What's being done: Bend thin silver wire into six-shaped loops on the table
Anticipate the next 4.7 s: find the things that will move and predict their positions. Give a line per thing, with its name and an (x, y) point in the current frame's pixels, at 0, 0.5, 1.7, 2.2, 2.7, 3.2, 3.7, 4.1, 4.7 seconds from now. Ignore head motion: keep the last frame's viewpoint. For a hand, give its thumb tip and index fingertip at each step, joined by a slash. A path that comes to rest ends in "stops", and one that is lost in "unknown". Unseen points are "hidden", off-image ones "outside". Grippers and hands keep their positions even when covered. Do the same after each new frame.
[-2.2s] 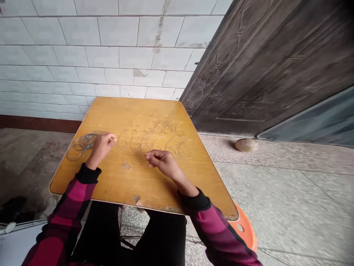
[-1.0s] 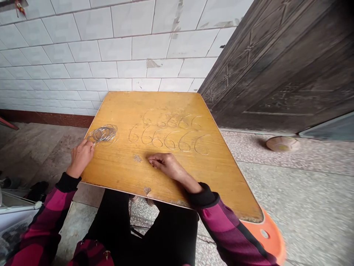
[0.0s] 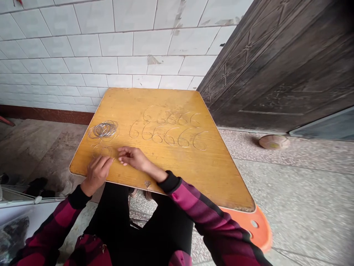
thin silver wire piece: (106, 153) (105, 154) (156, 136) (152, 151) (155, 142) (150, 147) (156, 141) (164, 125) (137, 119)
left hand: (108, 163)/(115, 160) (92, 142)/(96, 141) (151, 134)/(148, 132) (155, 144)/(154, 145) (154, 148)/(153, 152) (152, 144)/(151, 145) (156, 150)/(153, 154) (149, 141)/(148, 143) (140, 130)/(139, 132)
right hand: (119, 158)/(116, 153) (118, 155)/(119, 159) (153, 138)/(152, 132) (161, 135)/(160, 133) (177, 129)/(177, 128) (156, 141)/(154, 136) (173, 131)/(172, 132) (209, 119)/(208, 119) (153, 141)/(151, 138)

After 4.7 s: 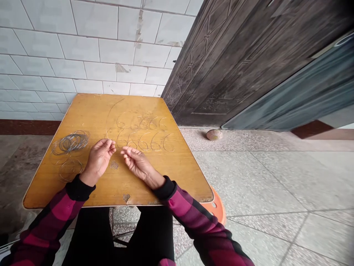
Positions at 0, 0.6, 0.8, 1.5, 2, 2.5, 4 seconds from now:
thin silver wire piece: (108, 129) (111, 135) (116, 136) (121, 144) stops
left hand: (112, 142)/(111, 143) (113, 142)/(113, 139) (116, 144)/(118, 141) (119, 146)/(121, 144) (120, 146)/(122, 150) (119, 146)/(120, 151) (117, 144)/(119, 144)
right hand: (127, 151)/(125, 148) (126, 155)/(124, 154) (128, 150)/(125, 144) (128, 148)/(121, 143) (127, 148)/(122, 146) (126, 145)/(124, 144) (125, 144)/(126, 143)

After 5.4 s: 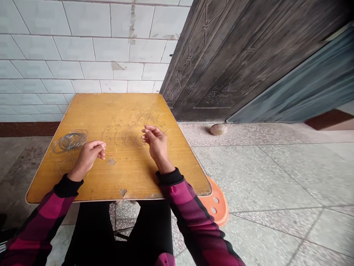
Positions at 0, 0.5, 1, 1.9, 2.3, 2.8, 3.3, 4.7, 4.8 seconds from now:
thin silver wire piece: (108, 142) (110, 161) (107, 163) stops
thin silver wire piece: (68, 167) (68, 167) (68, 167) (68, 169) (68, 164) (71, 156) (69, 156) (116, 147) (116, 152)
left hand: (107, 146)/(106, 148) (105, 161)/(105, 161) (86, 156)/(86, 153) (70, 179)/(71, 185) (64, 159)/(70, 158) (67, 154)/(70, 153) (60, 149)/(63, 150) (115, 141)/(116, 142) (116, 142)/(117, 145)
right hand: (144, 130)/(145, 128) (142, 131)/(142, 130) (142, 133)/(142, 131) (131, 139)/(131, 138) (81, 158)/(71, 152) (80, 145)/(83, 147) (78, 147)/(83, 149) (123, 159)/(121, 147) (122, 159)/(118, 156)

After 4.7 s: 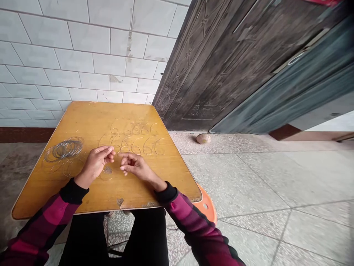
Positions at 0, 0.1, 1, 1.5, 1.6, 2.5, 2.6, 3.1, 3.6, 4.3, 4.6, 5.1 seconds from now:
thin silver wire piece: (115, 155) (115, 160) (102, 152) (113, 167) (113, 164) (120, 159) (122, 159) (117, 159) (122, 156) (123, 157) (124, 157) (120, 151)
left hand: (113, 149)/(114, 150) (115, 150)/(115, 153) (99, 143)/(98, 143) (117, 155)/(116, 160) (118, 157)/(118, 162) (122, 163)/(119, 170) (122, 163)/(119, 170) (119, 158)/(117, 165) (122, 162)/(122, 167) (124, 163)/(123, 169) (125, 165)/(124, 169) (121, 159)/(119, 163)
right hand: (122, 167)/(119, 155) (120, 168)/(116, 164) (130, 172)/(125, 171) (117, 155)/(115, 152) (119, 150)/(118, 151) (132, 143)/(132, 146) (136, 140)/(136, 143) (132, 145)/(131, 141) (130, 145)/(130, 145) (131, 144)/(130, 145) (138, 140)/(139, 140) (151, 132)/(150, 131)

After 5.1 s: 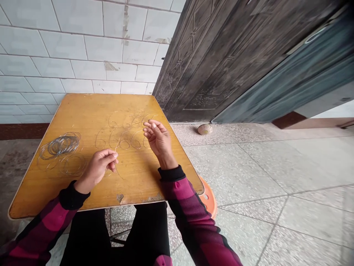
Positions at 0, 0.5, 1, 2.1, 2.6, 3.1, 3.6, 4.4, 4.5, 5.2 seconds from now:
thin silver wire piece: (117, 146) (100, 139) (102, 140) (112, 140) (114, 142) (112, 142) (111, 141) (109, 142) (109, 143) (112, 143)
left hand: (119, 155)/(117, 159) (107, 145)/(106, 146) (112, 147)/(109, 152) (111, 146)/(113, 146) (113, 149)/(116, 151) (114, 149)/(114, 156) (113, 149)/(113, 154) (107, 144)/(107, 142) (106, 144)/(107, 144) (110, 148)/(111, 152)
right hand: (150, 124)/(150, 123) (113, 163)/(111, 155) (112, 167)/(107, 166) (123, 147)/(116, 141) (122, 150)/(115, 143) (120, 148)/(117, 146) (118, 146)/(115, 146) (118, 151)/(117, 148) (118, 150)/(116, 148) (118, 147)/(116, 146)

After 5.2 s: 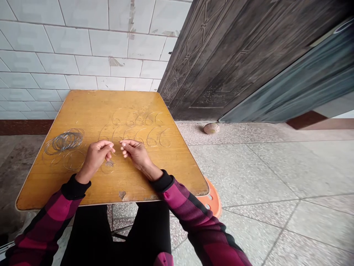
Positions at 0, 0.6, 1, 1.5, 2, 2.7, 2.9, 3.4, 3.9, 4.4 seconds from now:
thin silver wire piece: (115, 140) (113, 143) (115, 144) (115, 141) (121, 145) (120, 146) (120, 146) stops
left hand: (113, 145)/(114, 149) (113, 145)/(112, 149) (113, 147)/(113, 151) (113, 144)/(113, 147) (117, 147)/(118, 151) stops
right hand: (121, 144)/(120, 144) (113, 161)/(115, 138) (113, 164)/(114, 144) (123, 147)/(122, 140) (127, 149)/(127, 148) (125, 149)/(124, 150) (125, 149)/(125, 150) (125, 148)/(124, 147) (120, 157)/(121, 143) (119, 159)/(121, 143)

